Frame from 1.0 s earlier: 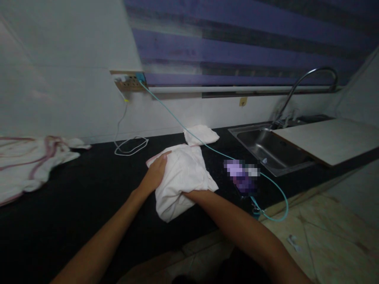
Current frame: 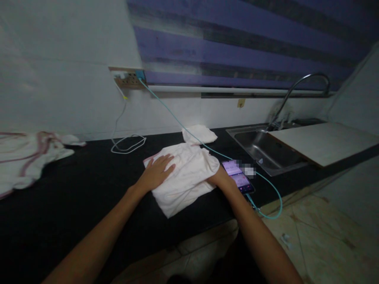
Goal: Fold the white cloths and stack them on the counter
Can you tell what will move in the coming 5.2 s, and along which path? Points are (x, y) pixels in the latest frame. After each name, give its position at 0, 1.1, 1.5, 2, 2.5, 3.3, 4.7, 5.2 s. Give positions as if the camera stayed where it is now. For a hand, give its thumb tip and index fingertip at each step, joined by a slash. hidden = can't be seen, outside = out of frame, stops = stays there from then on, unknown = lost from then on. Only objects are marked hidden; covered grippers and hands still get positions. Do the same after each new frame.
white cloth with pink trim: (182, 175) (175, 172) (174, 172) (177, 173) (178, 177) (172, 201) (169, 223) (172, 223)
left hand: (173, 167)/(174, 158) (196, 193)/(200, 179) (187, 194)/(193, 180) (179, 194)/(194, 188) (169, 203)/(164, 203) (178, 260)/(185, 235) unknown

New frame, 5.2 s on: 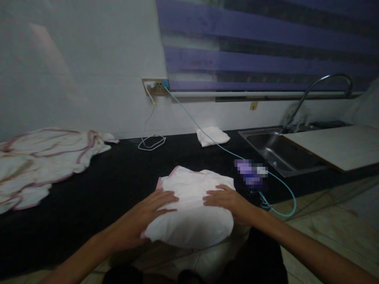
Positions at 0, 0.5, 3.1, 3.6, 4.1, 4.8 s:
white cloth with pink trim: (191, 207) (187, 210) (209, 137) (207, 143) (207, 143) (211, 139)
left hand: (157, 232)/(178, 212) (175, 184)/(180, 186) (201, 121)/(198, 120) (212, 134)/(212, 130) (212, 134)/(211, 130) (188, 157)/(188, 148)
right hand: (216, 217)/(203, 208) (209, 176)/(208, 183) (222, 123)/(225, 119) (211, 131)/(210, 131) unknown

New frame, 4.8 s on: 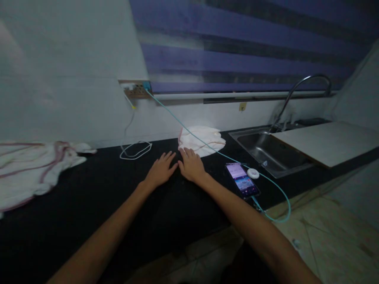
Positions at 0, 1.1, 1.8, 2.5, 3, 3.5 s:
left hand: (177, 165)/(176, 155) (177, 173)/(175, 164) (176, 174)/(175, 165) (169, 175)/(170, 170) (82, 181)/(85, 182) (40, 194)/(37, 197)
right hand: (179, 162)/(180, 151) (180, 175)/(177, 168) (180, 176)/(177, 169) stops

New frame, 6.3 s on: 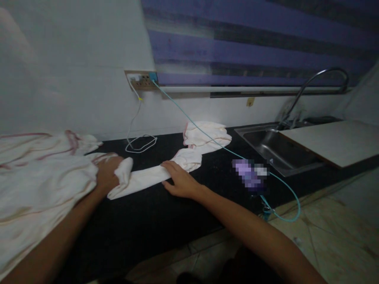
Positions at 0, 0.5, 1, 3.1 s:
plain white cloth: (155, 174) (171, 175) (160, 172) (159, 163)
left hand: (124, 168)/(124, 167) (157, 182)/(159, 177) (104, 184)/(108, 179) (154, 183)/(144, 172)
right hand: (164, 184)/(160, 165) (165, 182)/(164, 178) (184, 167)/(185, 167) (184, 159)/(180, 155)

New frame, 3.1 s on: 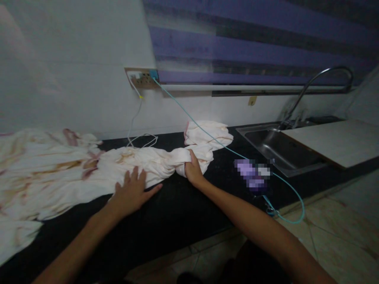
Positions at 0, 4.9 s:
plain white cloth: (160, 163) (169, 192)
left hand: (155, 183)/(144, 172) (164, 176)/(161, 186)
right hand: (185, 159)/(181, 155) (176, 170)/(171, 171)

